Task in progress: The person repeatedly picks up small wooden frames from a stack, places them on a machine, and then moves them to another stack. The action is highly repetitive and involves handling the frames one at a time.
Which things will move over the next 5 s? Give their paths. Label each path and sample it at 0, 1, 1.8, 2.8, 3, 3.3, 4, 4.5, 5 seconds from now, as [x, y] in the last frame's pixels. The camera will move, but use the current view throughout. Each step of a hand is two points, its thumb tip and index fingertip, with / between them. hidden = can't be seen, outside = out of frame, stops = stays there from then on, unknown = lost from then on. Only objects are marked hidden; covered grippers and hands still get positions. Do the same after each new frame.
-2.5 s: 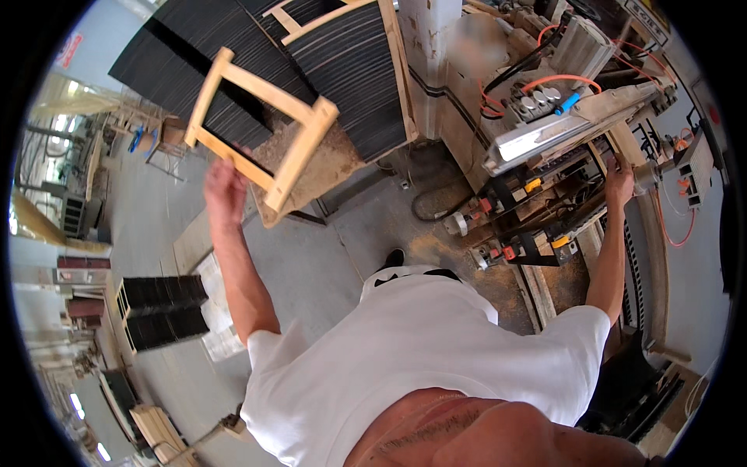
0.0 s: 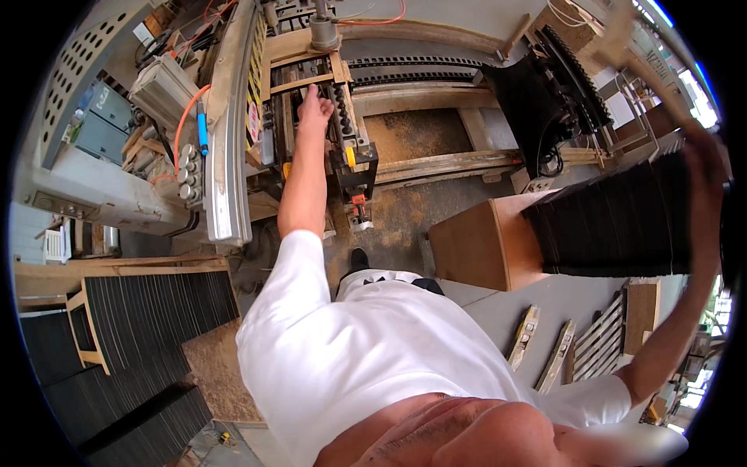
small wooden frame: [303, 74] [308, 237] [303, 271] [143, 381] [92, 366] [85, 305] [80, 329] stops
small wooden frame: [640, 58] [302, 91] [301, 74] [291, 71] [302, 76] stops
left hand: [306, 88]/[312, 96] [306, 265]/[311, 263] [309, 288]/[313, 289] [160, 429]/[156, 412] [99, 404]/[99, 394] [82, 344]/[95, 345] [268, 283]/[278, 287] [364, 260]/[365, 260] [326, 157]/[331, 161]
right hand: [652, 137]/[648, 114] [312, 107]/[304, 103] [309, 89]/[300, 85] [296, 86]/[292, 76] [278, 134]/[274, 125] [319, 202]/[317, 196] [608, 35]/[600, 8] unknown

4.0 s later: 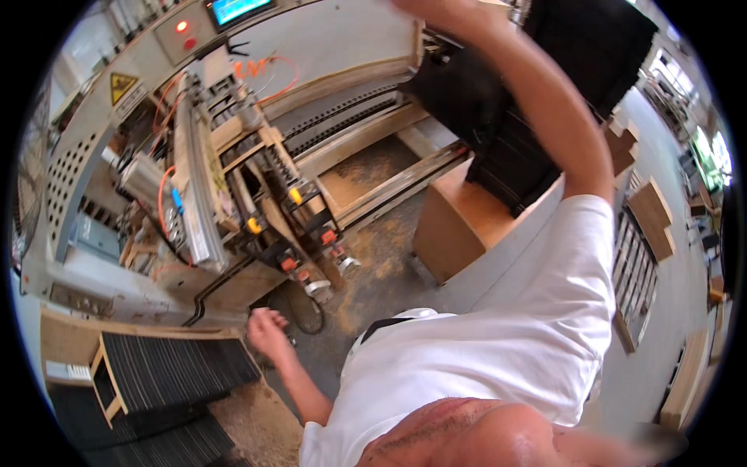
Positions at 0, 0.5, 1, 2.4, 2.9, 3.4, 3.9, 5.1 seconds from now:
small wooden frame: [243, 145] [243, 145] [243, 145] [301, 254] [297, 289] [290, 291] [213, 370] [102, 367]
small wooden frame: hidden hidden outside [256, 148] [251, 146] [250, 144] [252, 139] [244, 151]
left hand: [265, 305]/[275, 308] [352, 275]/[354, 276] [291, 198]/[297, 201] [313, 280]/[316, 277] [309, 302]/[312, 302] [303, 301]/[304, 302] [233, 388]/[229, 384] [114, 350]/[102, 354]

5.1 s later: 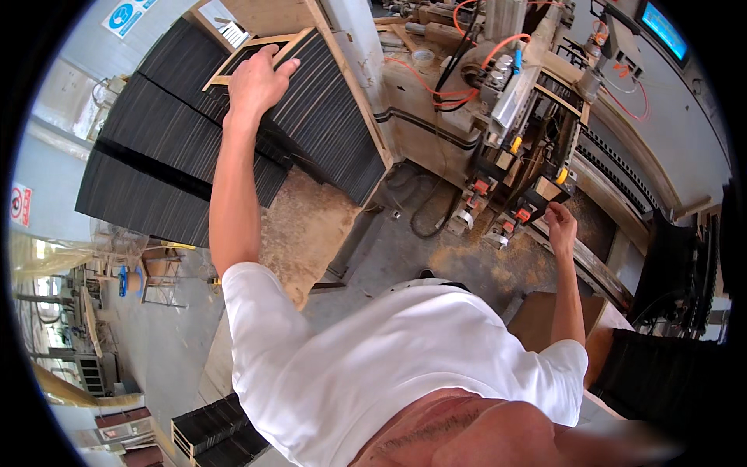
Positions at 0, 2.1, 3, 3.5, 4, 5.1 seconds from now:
small wooden frame: [560, 93] [554, 115] [491, 200] [478, 214] [463, 200] [257, 58]
small wooden frame: hidden [621, 153] [555, 93] [555, 89] [548, 86] [565, 95]
left hand: [291, 60]/[271, 51] [547, 127]/[549, 131] [479, 222]/[480, 224] [476, 226]/[473, 231] [459, 221]/[458, 221] [222, 69]/[226, 92]
right hand: [549, 212]/[550, 206] [618, 170]/[619, 164] [553, 104]/[552, 101] [552, 104]/[551, 98] [552, 102]/[551, 96] [542, 172]/[542, 169]

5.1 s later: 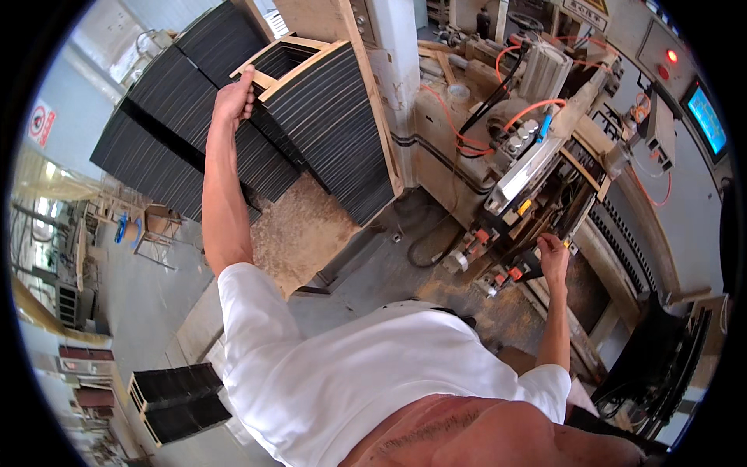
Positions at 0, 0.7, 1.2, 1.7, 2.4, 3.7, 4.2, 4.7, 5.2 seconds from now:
small wooden frame: [586, 161] [586, 161] [586, 161] [586, 161] [568, 197] [465, 262] [429, 243] [238, 94] [288, 56]
small wooden frame: hidden hidden hidden hidden [607, 209] [573, 156] [576, 154] [584, 161] [584, 161]
left hand: [250, 68]/[249, 91] [485, 250]/[483, 257] [520, 314]/[518, 317] [560, 194]/[556, 197] [551, 202]/[551, 207] [452, 274]/[450, 277] [414, 267]/[415, 268] [192, 125]/[203, 126] [242, 61]/[244, 79]
right hand: [542, 238]/[543, 235] [668, 333]/[678, 322] unknown

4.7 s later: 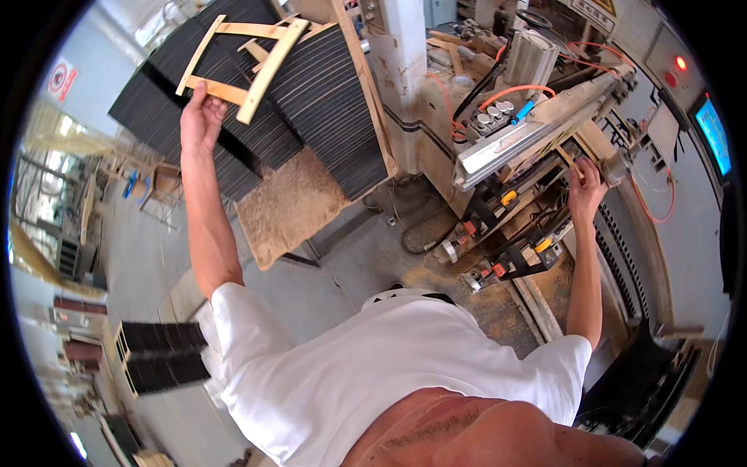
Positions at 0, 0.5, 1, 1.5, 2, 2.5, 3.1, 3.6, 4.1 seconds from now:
small wooden frame: [240, 64] [290, 34] [305, 20] [303, 19] [290, 34] stops
small wooden frame: [580, 155] [580, 155] [580, 155] [580, 155] [580, 155] [580, 155] [556, 184] [499, 243] [465, 248]
small wooden frame: hidden hidden hidden hidden hidden hidden [600, 231] [569, 171] [577, 161]
left hand: [197, 89]/[206, 90] [248, 36]/[249, 52] [301, 39]/[299, 21] [303, 37]/[304, 24] [348, 71]/[365, 62] [567, 182]/[562, 189] [547, 198]/[548, 202] [468, 254]/[473, 255] [440, 258]/[443, 262]
right hand: [570, 168]/[574, 159] [516, 247]/[519, 243] [516, 283]/[520, 278] [647, 403]/[658, 395] unknown

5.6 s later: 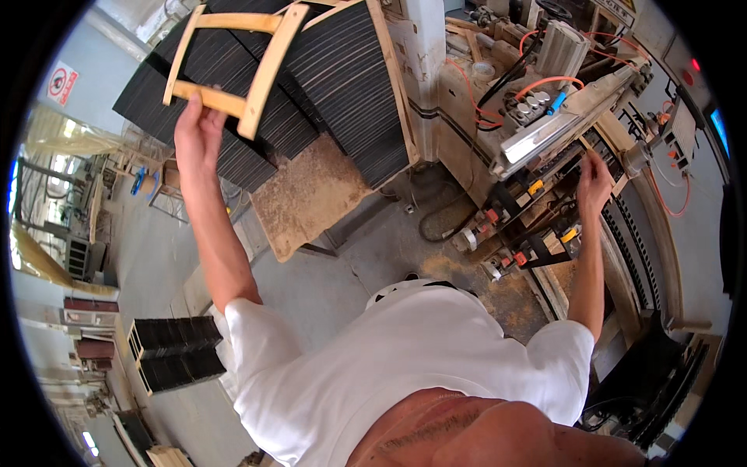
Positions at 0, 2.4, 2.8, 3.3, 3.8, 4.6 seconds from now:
small wooden frame: [231, 63] hidden hidden hidden [300, 12] [300, 12]
small wooden frame: [602, 154] [602, 154] [594, 151] [563, 220] [502, 248] [482, 242]
small wooden frame: hidden hidden [662, 347] [620, 239] [590, 174] [596, 148]
left hand: [194, 97]/[207, 89] [587, 151]/[580, 154] [587, 151]/[585, 153] [535, 219]/[538, 220] [475, 261]/[478, 259] [466, 253]/[464, 254]

